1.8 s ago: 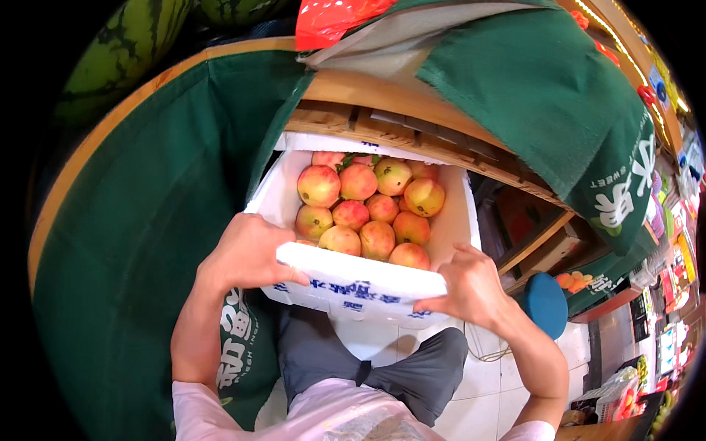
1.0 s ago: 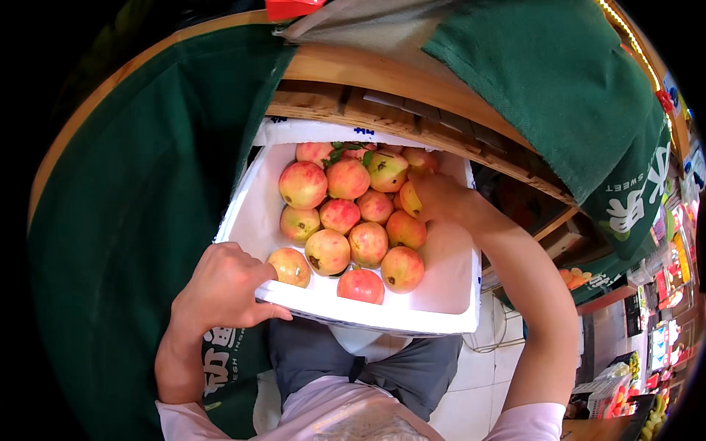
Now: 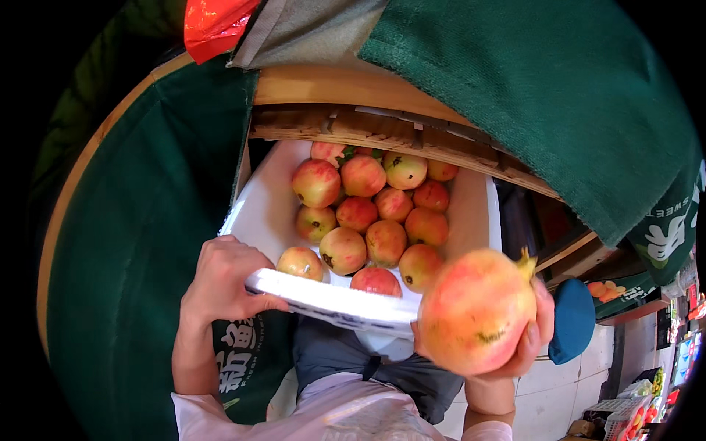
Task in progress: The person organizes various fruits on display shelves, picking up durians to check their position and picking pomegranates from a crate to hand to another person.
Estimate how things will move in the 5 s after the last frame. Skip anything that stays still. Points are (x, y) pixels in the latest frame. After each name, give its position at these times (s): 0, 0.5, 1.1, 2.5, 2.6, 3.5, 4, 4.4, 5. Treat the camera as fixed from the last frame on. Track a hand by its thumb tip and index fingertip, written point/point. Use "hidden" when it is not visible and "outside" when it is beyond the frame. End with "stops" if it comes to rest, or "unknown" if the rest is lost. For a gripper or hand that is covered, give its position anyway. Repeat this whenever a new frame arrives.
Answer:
yellow-pink pomegranate: (477, 313) (489, 283) (493, 281) (516, 337) (509, 338) (598, 344) (612, 351) (612, 372) (614, 362)
red-streaked pomegranate: (317, 182) (317, 182) (336, 197) (500, 369) (491, 373) (575, 366) (591, 369) (591, 387) (596, 385)
orange-pink pomegranate: (363, 175) (363, 175) (363, 175) (363, 175) (367, 176) (418, 211) (541, 377) (585, 360) (589, 352)
left hand: (288, 309)/(266, 277) (320, 243)/(305, 207) (335, 224)/(328, 178) (429, 244)/(416, 210) (378, 204)/(363, 174) (407, 234)/(419, 168) (511, 407)/(548, 324) (578, 382)/(585, 324) (583, 369)/(589, 322)
right hand: (446, 318)/(534, 316) (440, 290)/(533, 258) (444, 286)/(537, 256) (532, 358)/(508, 329) (527, 358)/(503, 328) (593, 368)/(592, 334) (604, 371)/(608, 348) (603, 390)/(608, 368) (607, 388)/(614, 366)

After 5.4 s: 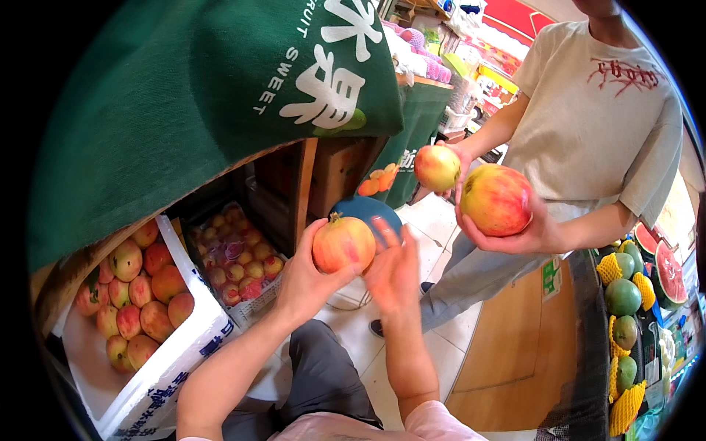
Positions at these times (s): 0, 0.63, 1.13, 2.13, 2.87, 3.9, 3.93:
orange-pink pomegranate: (343, 245) (382, 231) (385, 232) hidden hidden hidden hidden
yellow pomegranate with dark crown: (142, 352) (142, 352) (142, 352) (142, 352) (151, 353) (192, 295) (193, 296)
left hand: (357, 269)/(326, 222) (263, 317)/(260, 281) (218, 332)/(214, 311) (233, 335)/(224, 318) (156, 359)/(146, 342) (140, 320)/(127, 307) (138, 326)/(126, 312)
right hand: (400, 228)/(375, 219) (416, 231)/(388, 215) (415, 237)/(388, 212) (263, 273)/(254, 251) (193, 328)/(184, 311) (183, 322)/(235, 261) (183, 322)/(236, 263)

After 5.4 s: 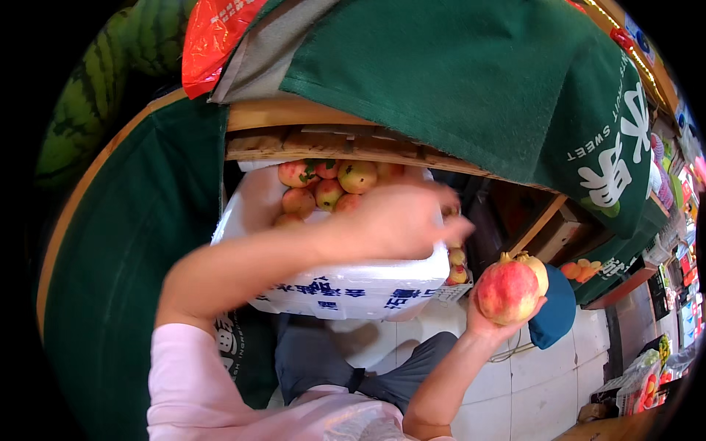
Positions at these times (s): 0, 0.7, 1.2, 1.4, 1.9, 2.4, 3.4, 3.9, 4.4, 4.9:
yellow pomegranate with dark crown: (531, 275) (496, 284) (513, 286) (538, 301) hidden hidden (521, 319) (536, 323) (532, 323) (520, 325)
red pomegranate: (507, 291) (462, 320) (502, 325) (538, 341) (488, 335) (482, 337) (497, 352) (511, 360) (512, 364) (501, 356)
pale orange pomegranate: hidden (347, 239) (458, 219) (484, 243) (539, 287) (523, 298) (501, 287) (501, 298) (488, 303) (480, 312)
left hand: (454, 235)/(438, 213) (365, 232)/(359, 230) (464, 241)/(453, 186) (494, 253)/(482, 211) (529, 316)/(554, 240) (508, 326)/(544, 261) (508, 312)/(501, 245) (505, 320)/(498, 259) (495, 319)/(489, 276) (483, 299)/(472, 277)
right hand: (545, 301)/(519, 264) (519, 306)/(483, 265) (516, 306)/(484, 266) (531, 315)/(504, 280) (514, 307)/(491, 279) (515, 310)/(495, 282) (531, 340)/(504, 307) (542, 350)/(520, 309) (543, 346)/(515, 303) (530, 350)/(504, 310)

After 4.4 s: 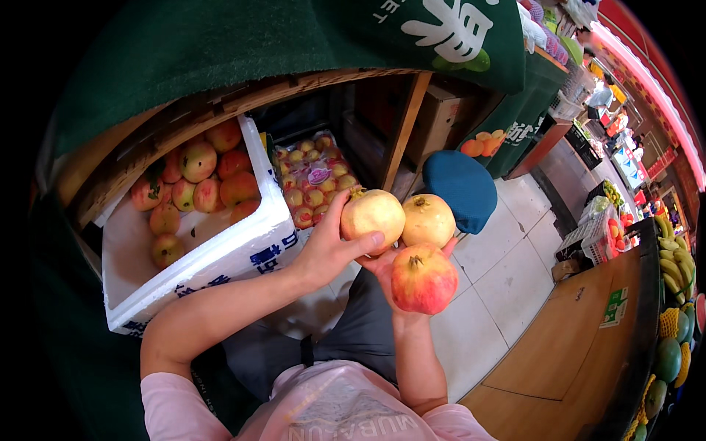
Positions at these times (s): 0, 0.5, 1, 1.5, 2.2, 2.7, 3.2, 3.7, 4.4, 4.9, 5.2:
yellow pomegranate with dark crown: (426, 222) (419, 229) (421, 221) (412, 223) (414, 222) (428, 210) (615, 166) hidden hidden hidden hidden
red pomegranate: (424, 279) (412, 272) (419, 265) (415, 269) (413, 270) (424, 276) (645, 302) hidden hidden hidden hidden
pale orange pomegranate: (372, 220) (373, 231) (382, 224) (373, 228) (370, 228) (368, 223) (587, 118) hidden hidden hidden hidden
yellow-green pomegranate: (168, 250) (168, 250) (168, 250) (173, 253) (174, 197) (320, 125) hidden hidden hidden hidden hidden
left hand: (382, 235)/(361, 192) (362, 218)/(348, 200) (320, 248)/(323, 212) (173, 268)/(170, 242) (176, 201)/(179, 186) (310, 168)/(281, 126) unknown
right hand: (461, 239)/(405, 206) (451, 248)/(400, 218) (448, 243)/(406, 210) (443, 242)/(395, 213) (445, 242)/(398, 211) (472, 229)/(401, 199) (643, 225)/(589, 140) unknown

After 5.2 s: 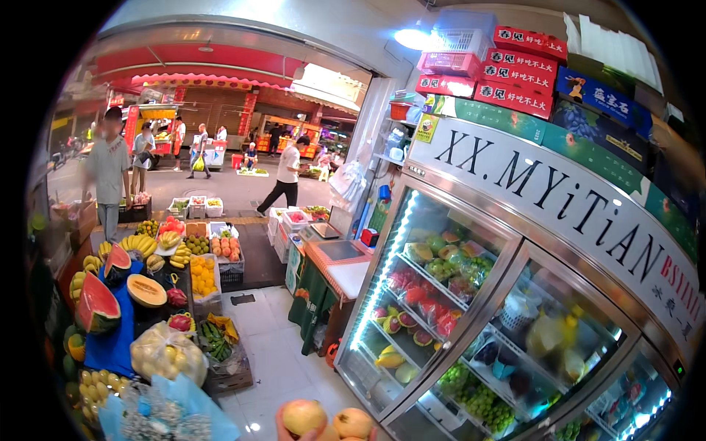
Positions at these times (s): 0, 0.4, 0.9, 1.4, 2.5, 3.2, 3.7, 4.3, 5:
yellow pomegranate with dark crown: (353, 423) (353, 353) (332, 283) hidden (254, 218) (235, 232) (226, 239) stops
red pomegranate: outside (360, 375) (338, 299) hidden (261, 225) (239, 229) (234, 234) (235, 239) (235, 219)
pale orange pomegranate: (293, 439) (334, 372) (319, 300) hidden (248, 227) (232, 240) (230, 245) stops
yellow-green pomegranate: (303, 418) (326, 334) (307, 253) hidden (239, 199) (224, 218) (222, 228) (222, 232) (228, 223)
left hand: (317, 430)/(293, 409) (329, 348)/(302, 344) (313, 276)/(296, 275) (306, 237)/(292, 237) (241, 216)/(231, 221) (223, 234)/(220, 239) (220, 242)/(218, 250) (224, 250)/(216, 255) (226, 249)/(224, 254)
right hand: (383, 402)/(342, 393) (370, 342)/(337, 344) (357, 284)/(332, 285) (344, 248)/(324, 248) (264, 219)/(249, 223) (239, 231)/(233, 237) (231, 237)/(230, 244) (236, 245)/(240, 250) (232, 228)/(227, 233)

